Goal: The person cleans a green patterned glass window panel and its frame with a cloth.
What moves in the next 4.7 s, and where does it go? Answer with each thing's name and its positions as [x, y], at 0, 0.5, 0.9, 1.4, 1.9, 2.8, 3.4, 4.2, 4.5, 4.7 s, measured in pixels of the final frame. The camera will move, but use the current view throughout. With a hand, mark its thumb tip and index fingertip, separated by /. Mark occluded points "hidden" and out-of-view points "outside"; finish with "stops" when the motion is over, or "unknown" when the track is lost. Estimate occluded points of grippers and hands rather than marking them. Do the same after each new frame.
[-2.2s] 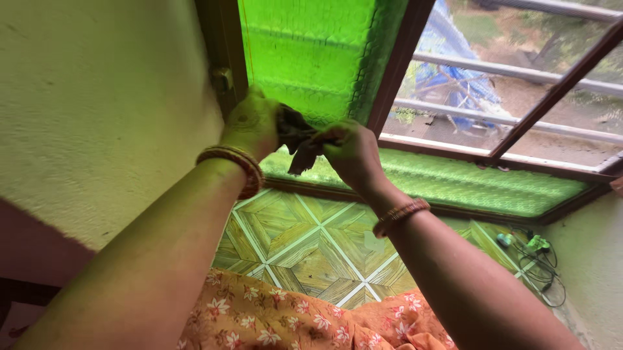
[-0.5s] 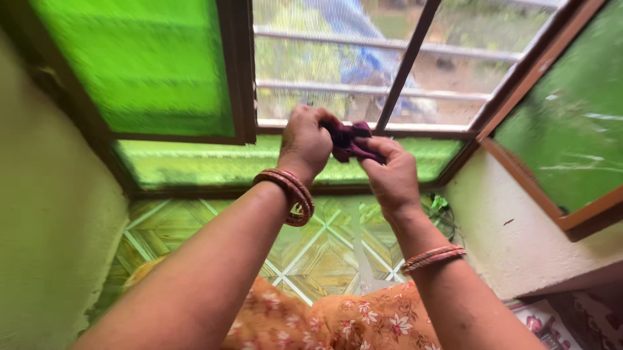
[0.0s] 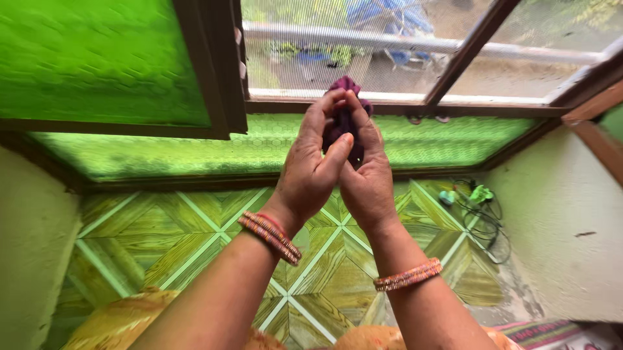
dark purple cloth: [346, 112] [395, 126] [326, 140] [398, 147] [316, 150] [316, 139] [362, 137] [410, 135] [443, 131] [408, 133]
left hand: [347, 139]/[343, 93] [342, 147]/[347, 122] [321, 146]/[315, 131] [334, 156]/[333, 146] [305, 147]/[301, 145] [300, 138]/[300, 132] [332, 149]/[333, 141] [319, 141]/[317, 134] [322, 146]/[319, 137] [322, 146]/[320, 138]
right hand: [327, 145]/[347, 98] [385, 140]/[396, 115] [317, 173]/[324, 140] [379, 151]/[387, 135] [308, 176]/[316, 143] [308, 170]/[312, 143] [313, 169]/[354, 134] [374, 156]/[415, 134] [414, 143]/[441, 119] [369, 154]/[402, 124]

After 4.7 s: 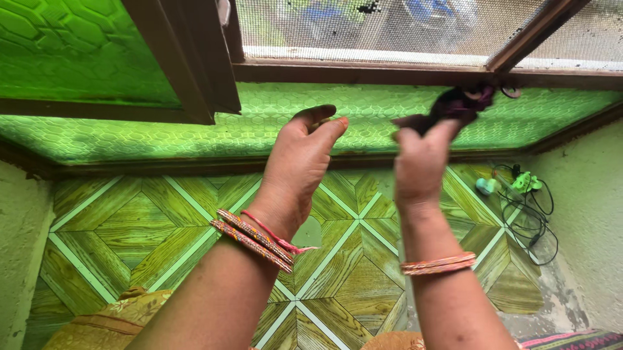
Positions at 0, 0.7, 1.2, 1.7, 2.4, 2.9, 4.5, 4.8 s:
dark purple cloth: [460, 105] [317, 120] [330, 126] [293, 111] [322, 109] [293, 112] [313, 114] [307, 116]
left hand: [343, 120]/[337, 109] [299, 106]/[309, 103] [303, 123]/[281, 117] [293, 120]/[278, 99] [342, 137]/[302, 98] [364, 151]/[307, 105] [379, 167]/[329, 116] [367, 154]/[311, 109]
right hand: [401, 133]/[451, 94] [334, 142]/[350, 116] [382, 127]/[404, 120] [293, 161]/[307, 107] [330, 146]/[356, 107] [349, 148]/[329, 116] [349, 157]/[327, 111] [304, 148]/[339, 103]

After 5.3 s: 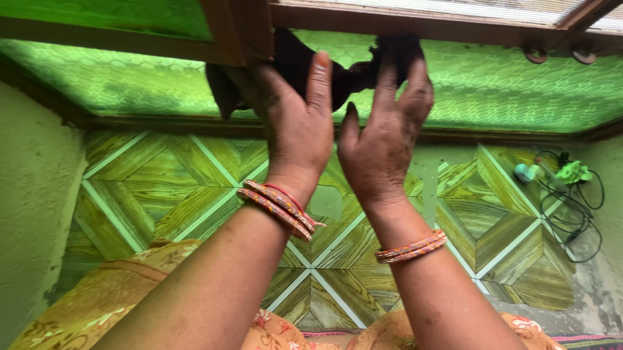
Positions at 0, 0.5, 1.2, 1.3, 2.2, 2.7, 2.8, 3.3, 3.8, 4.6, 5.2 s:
dark purple cloth: [311, 74] [347, 77] [347, 103] [330, 99] [330, 126] [324, 124] [340, 117] [341, 52] [353, 48] outside [160, 48]
left hand: [329, 62]/[242, 47] [425, 112]/[349, 63] [318, 98]/[312, 85] [305, 101]/[300, 85] [306, 120]/[307, 126] [312, 110]/[322, 109] [323, 106]/[331, 105] [308, 57]/[293, 36] [322, 61]/[311, 30] outside [123, 37]/[111, 42]
right hand: [352, 111]/[397, 56] [362, 99]/[377, 68] [375, 95]/[385, 81] [343, 109]/[349, 88] [354, 117]/[354, 116] [320, 144]/[323, 118] [336, 133]/[345, 111] [333, 106]/[353, 57] [327, 89]/[365, 44] [29, 96]/outside [147, 106]/[152, 42]

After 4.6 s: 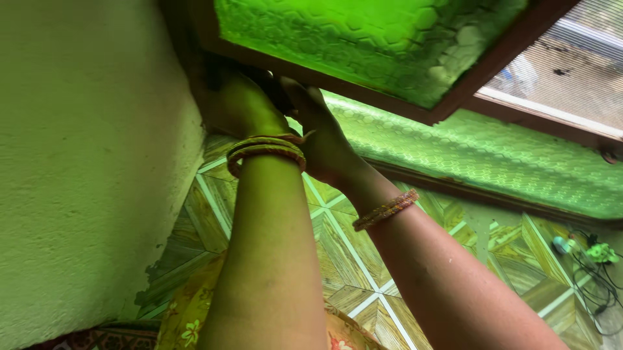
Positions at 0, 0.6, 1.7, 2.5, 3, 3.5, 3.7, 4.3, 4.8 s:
dark purple cloth: [268, 86] [356, 124] [490, 204] [494, 184] [518, 180] [542, 189] [494, 175] [536, 193] [530, 186]
left hand: [225, 53]/[231, 44] [333, 111]/[317, 110] [481, 194]/[481, 183] [472, 177]/[476, 165] [518, 189]/[521, 164] [508, 185]/[505, 164] [490, 181]/[494, 169] [485, 182]/[488, 164] [477, 185]/[480, 166]
right hand: [276, 141]/[285, 79] [338, 160]/[353, 120] [496, 215]/[519, 197] [471, 219]/[489, 189] [470, 208]/[506, 175] [505, 200]/[557, 182] [455, 210]/[494, 177] [499, 208]/[532, 180] [491, 201]/[529, 174]

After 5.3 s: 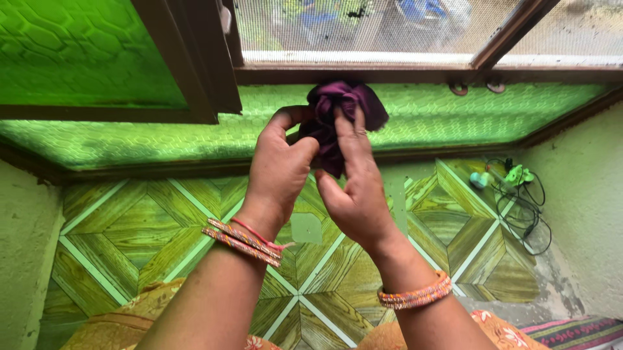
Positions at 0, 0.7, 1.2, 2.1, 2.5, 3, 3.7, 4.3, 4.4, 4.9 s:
dark purple cloth: [343, 115] [345, 100] [402, 97] [372, 71] [355, 56] [362, 9] hidden hidden hidden hidden
left hand: [316, 144]/[319, 111] [307, 124]/[306, 98] [337, 164]/[353, 138] [330, 140]/[300, 69] [319, 133]/[308, 65] [347, 113]/[323, 47] unknown
right hand: [323, 171]/[344, 109] [323, 175]/[339, 113] [365, 149]/[412, 90] [365, 144]/[408, 71] [337, 152]/[359, 74] [353, 135]/[390, 35] unknown

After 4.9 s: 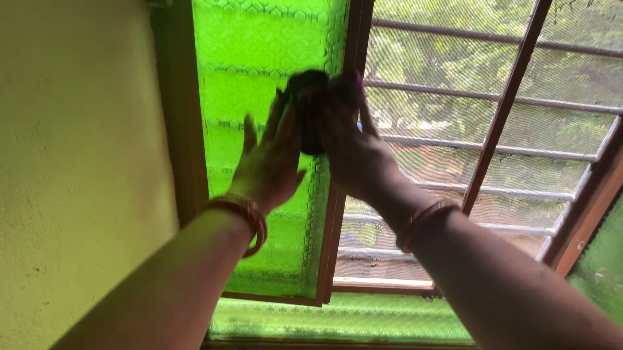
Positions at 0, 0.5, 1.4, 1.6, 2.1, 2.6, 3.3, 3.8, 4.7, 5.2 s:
dark purple cloth: [319, 102] [321, 132] outside [359, 19] [357, 80] [386, 29] [368, 120] [363, 167] [311, 106] [301, 153]
left hand: [304, 172]/[299, 110] [304, 194]/[302, 133] [328, 56]/outside [330, 79]/[342, 21] [329, 114]/[343, 84] [364, 92]/[384, 19] [350, 154]/[357, 128] [347, 196]/[361, 171] [287, 148]/[292, 102] [282, 190]/[283, 144]
right hand: [333, 148]/[314, 102] [339, 169]/[321, 130] [347, 36]/outside [348, 70]/[358, 25] [356, 109]/[363, 74] [357, 82]/[368, 51] [351, 157]/[360, 134] [352, 198]/[355, 195] [314, 152]/[301, 108] [296, 209]/[294, 160]

